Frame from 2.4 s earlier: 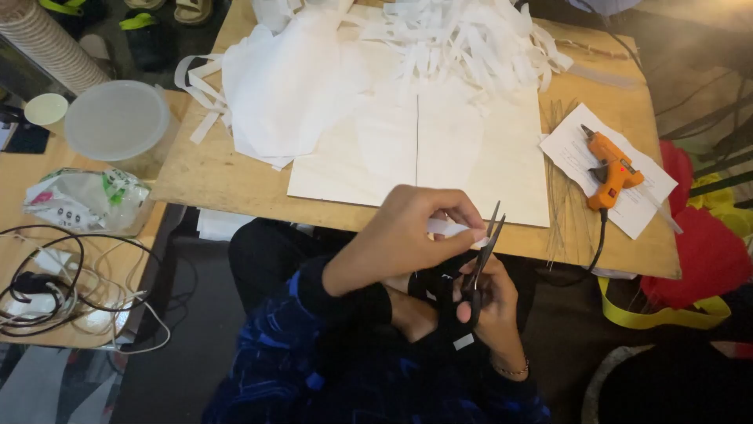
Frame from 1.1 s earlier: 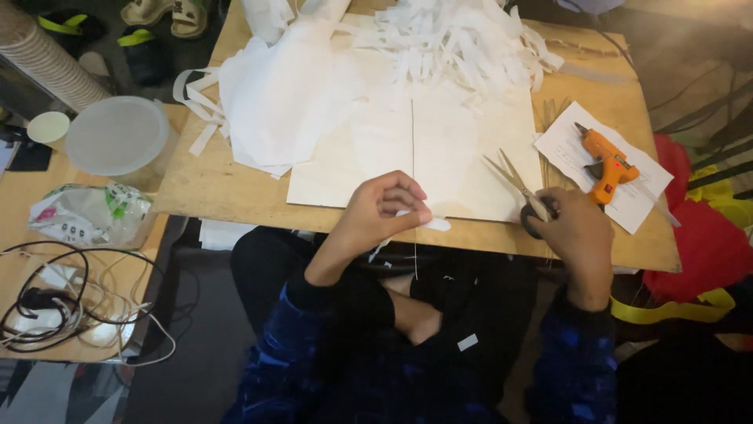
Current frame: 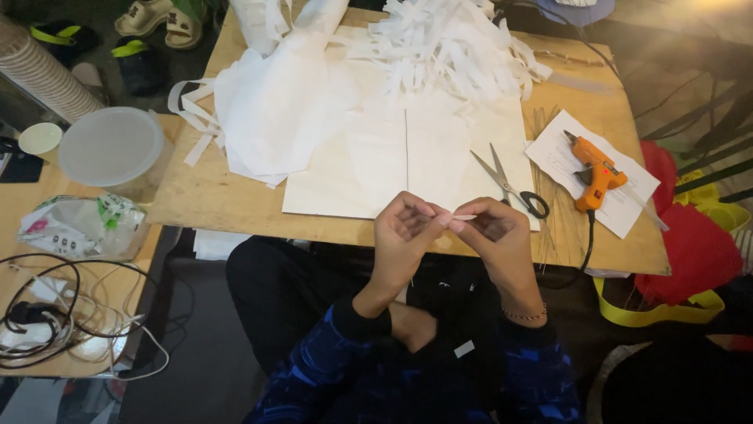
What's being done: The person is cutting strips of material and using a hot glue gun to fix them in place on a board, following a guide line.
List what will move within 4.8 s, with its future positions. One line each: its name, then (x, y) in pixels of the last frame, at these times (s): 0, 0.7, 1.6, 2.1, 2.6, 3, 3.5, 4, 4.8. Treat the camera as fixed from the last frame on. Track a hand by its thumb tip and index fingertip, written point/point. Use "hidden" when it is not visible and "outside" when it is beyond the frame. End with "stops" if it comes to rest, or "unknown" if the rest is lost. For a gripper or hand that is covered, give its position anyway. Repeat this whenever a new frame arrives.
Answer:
narrow white strip: (459, 218) (458, 210) (469, 191) (420, 169) (414, 170) (413, 169) (415, 172) (413, 173) (415, 178)
left hand: (451, 217)/(433, 215) (451, 232)/(450, 227) (438, 261)/(436, 230) (419, 238)/(417, 217) (420, 231)/(419, 210) (417, 233)/(415, 213) (420, 235)/(418, 215) (418, 238)/(416, 220) (416, 240)/(417, 225)
right hand: (446, 224)/(455, 214) (474, 186)/(481, 180) (497, 133)/(503, 132) (426, 114)/(426, 107) (417, 117)/(413, 114) (414, 119)/(413, 116) (412, 118)/(416, 110) (413, 117)/(407, 112) (423, 123)/(413, 124)

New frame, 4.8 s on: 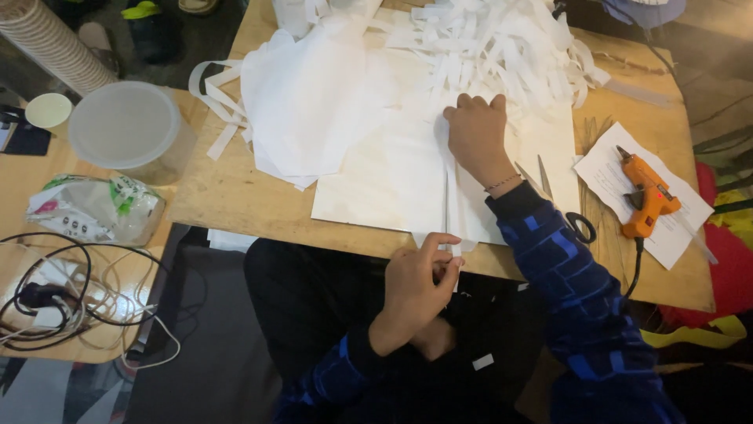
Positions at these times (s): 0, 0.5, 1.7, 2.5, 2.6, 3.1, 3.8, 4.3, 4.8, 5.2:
orange hot glue gun: (651, 188) (651, 188) (651, 188) (694, 176) (692, 169) (659, 177) (649, 179) (690, 175) outside outside
printed paper sheet: (642, 196) (642, 196) (642, 196) (664, 178) (663, 173) (645, 179) (648, 190) (651, 189) (661, 203) (661, 203)
left hand: (455, 262)/(457, 246) (459, 255)/(458, 236) (439, 159)/(439, 138) (450, 171)/(445, 117) (450, 171)/(447, 114) (500, 178)/(497, 162) (583, 196)/(587, 173) (582, 196)/(590, 167) (585, 181)/(588, 157) (605, 167)/(588, 164)
right hand: (462, 125)/(450, 124) (481, 99)/(473, 87) (612, 190)/(629, 209) (692, 201)/(683, 226) (696, 197)/(688, 206) (664, 186)/(654, 189) (657, 190)/(640, 201) (701, 199)/(674, 191) outside outside

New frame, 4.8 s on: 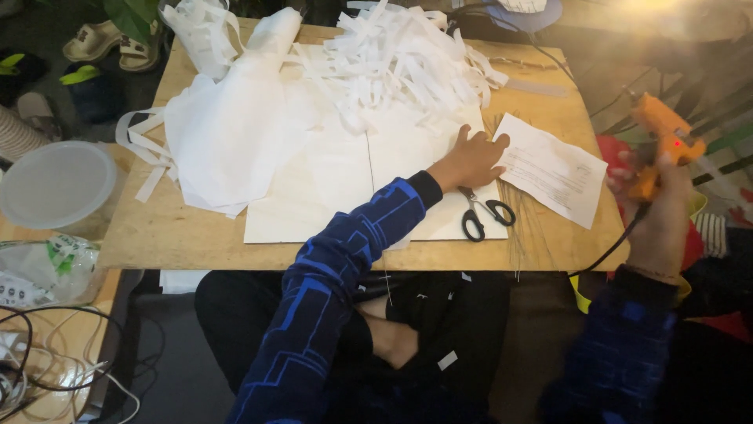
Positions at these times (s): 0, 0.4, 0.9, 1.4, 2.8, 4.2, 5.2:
orange hot glue gun: (667, 131) (694, 122) (614, 112) (471, 118) (456, 136) (411, 117) (404, 119)
left hand: (503, 169)/(502, 147) (514, 153)/(499, 153) (353, 167)/(344, 160) (376, 164)/(366, 128) (375, 170)/(367, 130) stops
right hand: (663, 154)/(654, 147) (686, 153)/(681, 131) (602, 154)/(602, 123) (471, 142)/(478, 124) (455, 157)/(461, 143) (415, 141)/(426, 124) (410, 143)/(420, 126)

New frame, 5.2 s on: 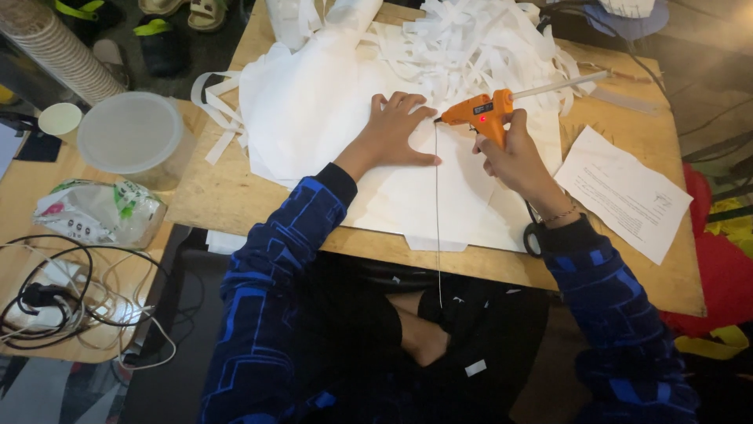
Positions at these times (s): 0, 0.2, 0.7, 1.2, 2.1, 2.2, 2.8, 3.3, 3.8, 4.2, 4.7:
orange hot glue gun: (481, 112) (482, 112) (482, 112) (480, 111) (480, 112) (481, 115) (481, 120) (483, 124) (482, 129) (482, 132) (483, 135)
right hand: (483, 138)/(496, 121) (484, 139)/(496, 121) (484, 138)/(496, 119) (481, 138)/(495, 120) (481, 141)/(496, 124) (481, 144)/(496, 127) (481, 149)/(498, 131) (483, 156)/(502, 137) (481, 162)/(500, 143) (483, 166)/(501, 148) (482, 171)/(502, 151)

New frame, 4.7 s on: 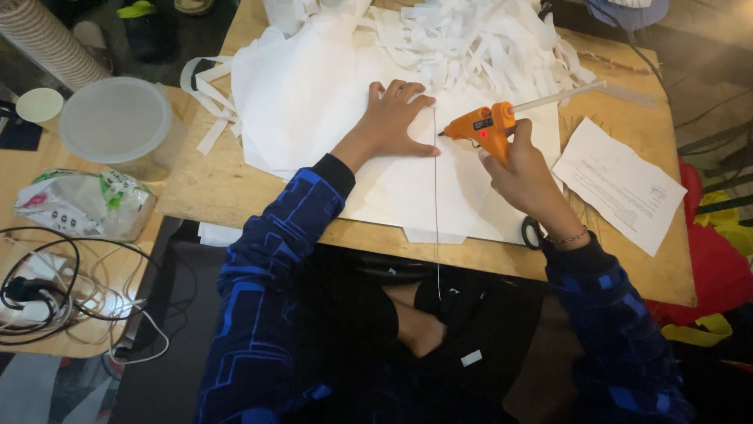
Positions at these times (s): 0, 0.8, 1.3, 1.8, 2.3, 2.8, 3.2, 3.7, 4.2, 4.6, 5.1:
orange hot glue gun: (484, 126) (479, 130) (480, 134) (486, 139) (485, 143) (490, 147) (487, 148) (487, 149) (557, 133) (668, 182) (675, 186)
left hand: (438, 153)/(433, 104) (440, 154)/(433, 103) (439, 165)/(433, 102) (439, 166)/(434, 102) (439, 168)/(433, 102) (439, 171)/(434, 101) (439, 171)/(433, 102) (439, 171)/(433, 101) (439, 169)/(435, 101) (443, 165)/(437, 93) (448, 147)/(447, 88)
right hand: (482, 162)/(502, 142) (480, 156)/(498, 147) (480, 161)/(501, 153) (484, 164)/(505, 156) (485, 170)/(506, 161) (489, 173)/(510, 163) (487, 175)/(506, 164) (484, 173)/(504, 166) (550, 151)/(580, 143) (665, 195)/(645, 188) (673, 205)/(650, 217)

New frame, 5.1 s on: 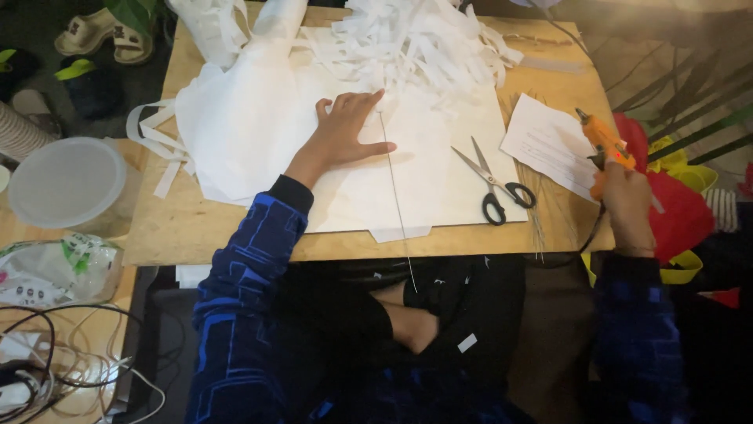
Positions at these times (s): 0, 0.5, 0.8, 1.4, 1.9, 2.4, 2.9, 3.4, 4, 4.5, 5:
narrow white strip: hidden hidden hidden hidden (385, 87) (399, 65) (417, 112) (410, 159) (394, 178) (390, 187) (391, 193)
orange hot glue gun: (607, 144) (577, 141) (570, 141) (567, 152) stops
left hand: (395, 148)/(383, 93) (395, 145)/(385, 92) (401, 146)/(388, 86) (389, 121)/(385, 68) (373, 113)/(378, 70) (379, 115)/(379, 73) (367, 99)/(376, 85) (358, 122)/(380, 111) (360, 127)/(378, 114) (366, 128)/(375, 118) (382, 137)/(373, 122)
right hand: (612, 161)/(596, 176) (580, 146)/(578, 179) (571, 150)/(585, 169) (451, 135)/(469, 95) (389, 65)/(382, 66) (412, 26)/(412, 1) (441, 65)/(460, 25) (437, 178)/(467, 142) (412, 246)/(444, 219) (414, 265)/(436, 254) (410, 270)/(430, 264)

